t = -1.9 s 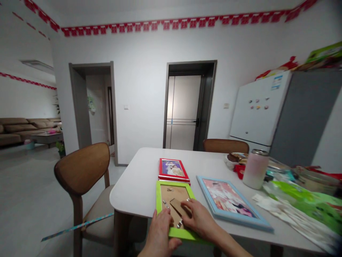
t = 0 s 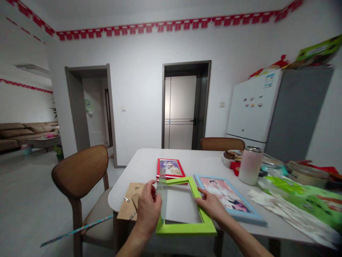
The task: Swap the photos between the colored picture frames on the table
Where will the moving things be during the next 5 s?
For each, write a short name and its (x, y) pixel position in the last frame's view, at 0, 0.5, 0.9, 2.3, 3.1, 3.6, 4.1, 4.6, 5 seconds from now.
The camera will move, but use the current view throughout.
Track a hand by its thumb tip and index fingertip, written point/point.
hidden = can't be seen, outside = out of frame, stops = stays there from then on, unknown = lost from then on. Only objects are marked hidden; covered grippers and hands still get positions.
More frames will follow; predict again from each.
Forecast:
brown backing board with stand: (134, 201) (134, 201) (134, 201) (134, 201) (137, 200) (159, 191) (182, 205) stops
blue photo of woman in gown: (161, 195) (154, 202) (155, 200) (185, 205) (176, 206) (177, 213) hidden hidden hidden
left hand: (157, 195)/(158, 183) (141, 208)/(138, 199) (145, 201)/(140, 191) (173, 245)/(167, 209) (131, 227)/(137, 203) (156, 207)/(162, 195) (180, 227)/(184, 217) (183, 241)/(179, 224) (183, 237)/(178, 215)
right hand: (197, 198)/(197, 188) (199, 205)/(196, 198) (198, 205)/(195, 198) (193, 204)/(184, 193) (182, 202)/(180, 195) (172, 202)/(171, 191) (197, 221)/(192, 208) (193, 211)/(189, 206) (195, 204)/(192, 205)

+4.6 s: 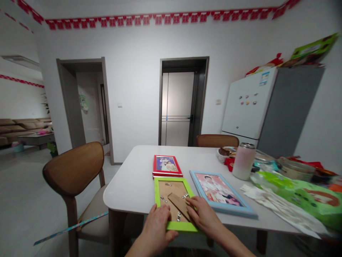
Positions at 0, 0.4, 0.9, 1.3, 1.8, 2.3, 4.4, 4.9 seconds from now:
lime green picture frame: (176, 202) (178, 204) (177, 204) (176, 202) (175, 204) (175, 207) (219, 187) (219, 187)
brown backing board with stand: (176, 201) (176, 202) (175, 203) (173, 202) (171, 201) (170, 207) hidden hidden
red picture frame: (167, 165) (167, 165) (167, 165) (167, 165) (167, 165) (167, 165) (167, 165) (166, 174)
purple wedding photo with cream backing sheet: (167, 164) (167, 164) (167, 164) (167, 164) (167, 164) (167, 164) (167, 164) (166, 172)
left hand: (177, 236)/(174, 220) (177, 233)/(173, 211) (177, 237)/(173, 216) (177, 237)/(173, 216) (175, 239)/(172, 223) (175, 245)/(170, 224) (185, 197)/(179, 186) unknown
right hand: (188, 207)/(184, 202) (190, 200)/(187, 201) (188, 202)/(184, 201) (183, 225)/(178, 228) (164, 204)/(163, 207) (167, 186)/(167, 188) (191, 180)/(188, 173) (165, 185)/(162, 182)

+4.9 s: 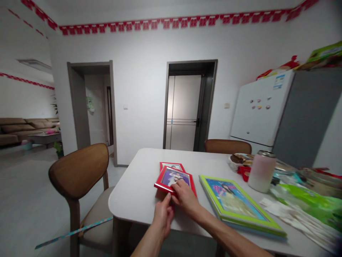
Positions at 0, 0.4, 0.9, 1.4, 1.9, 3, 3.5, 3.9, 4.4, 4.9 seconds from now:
red picture frame: (176, 181) (179, 190) (187, 219) (183, 220) (184, 221) (184, 217) (186, 212) (188, 223) (185, 212) (189, 210)
brown backing board with stand: hidden (170, 195) (192, 222) (186, 221) (184, 221) (182, 217) (207, 216) (205, 202) (142, 203) (143, 208)
purple wedding photo with cream backing sheet: (176, 179) (181, 187) hidden hidden hidden hidden hidden hidden (184, 209) (185, 205)
right hand: (174, 194)/(172, 190) (179, 209)/(180, 201) (211, 215)/(205, 202) (201, 220)/(194, 214) (190, 218)/(184, 213) (174, 193)/(174, 194) (186, 221)/(188, 211) (181, 204)/(185, 197) (202, 214)/(200, 207) (205, 204)/(205, 191)

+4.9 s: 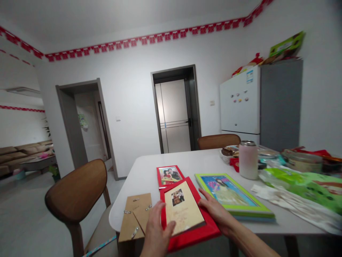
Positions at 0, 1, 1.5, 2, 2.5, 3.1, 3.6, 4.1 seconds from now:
brown backing board with stand: (136, 216) (136, 216) (136, 216) (136, 216) (136, 216) (136, 216) (136, 207) (181, 210)
purple wedding photo with cream backing sheet: (182, 207) (158, 216) (156, 215) (159, 204) (186, 211) (184, 215) (181, 206) (178, 195)
left hand: (167, 222)/(163, 204) (142, 232)/(138, 221) (157, 241)/(162, 214) (151, 206)/(152, 199) (177, 236)/(172, 214) (155, 248)/(154, 218) (126, 224)/(133, 213) (176, 229)/(180, 216)
right hand: (198, 202)/(199, 189) (203, 216)/(201, 215) (164, 209)/(161, 202) (171, 198)/(167, 195) (191, 199)/(184, 198) (189, 201)/(192, 202) unknown

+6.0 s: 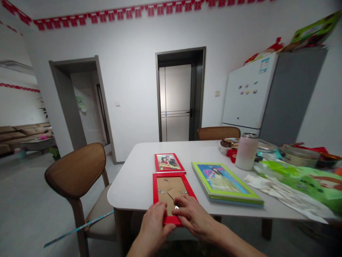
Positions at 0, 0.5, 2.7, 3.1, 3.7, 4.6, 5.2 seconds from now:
red picture frame: (175, 196) (173, 199) (223, 174) (222, 177) stops
red picture frame: (169, 163) (169, 163) (169, 163) (169, 163) (174, 181) (162, 188) (170, 196)
brown backing board with stand: hidden hidden hidden hidden hidden (161, 187) (168, 194)
photo of couple in red and black: (168, 162) (168, 162) (168, 162) (168, 162) (174, 180) hidden hidden
left hand: (173, 225)/(168, 205) (171, 229)/(167, 206) (212, 189)/(209, 178) (181, 189)/(175, 178) (178, 214)/(176, 190) (155, 202)/(144, 192) (159, 217)/(153, 201)
right hand: (180, 215)/(175, 220) (164, 193)/(162, 196) (236, 173)/(229, 171) (189, 173)/(185, 167) (184, 207)/(172, 194) (169, 198)/(164, 190) (176, 210)/(168, 203)

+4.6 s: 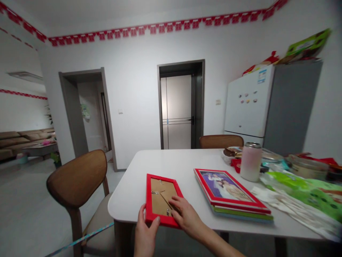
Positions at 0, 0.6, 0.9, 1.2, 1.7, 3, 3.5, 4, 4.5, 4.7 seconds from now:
red picture frame: (165, 199) (173, 208) (176, 210) (175, 211) (176, 211) (180, 211) (163, 198) (170, 202) (177, 205) (177, 198)
brown backing board with stand: (165, 198) (171, 206) (173, 206) (173, 208) (173, 209) (175, 212) (157, 208) (140, 204) (140, 206) (136, 207)
photo of couple in red and black: hidden hidden hidden hidden hidden hidden hidden (172, 207) (174, 203) (172, 194)
left hand: (158, 214)/(147, 203) (163, 232)/(156, 213) (171, 239)/(167, 218) (172, 239)/(164, 214) (172, 243)/(165, 219) (180, 245)/(170, 222) unknown
right hand: (173, 211)/(167, 202) (180, 224)/(171, 216) (176, 225)/(169, 222) (179, 208)/(174, 206) (185, 201)/(182, 203) (169, 192)/(167, 190) unknown

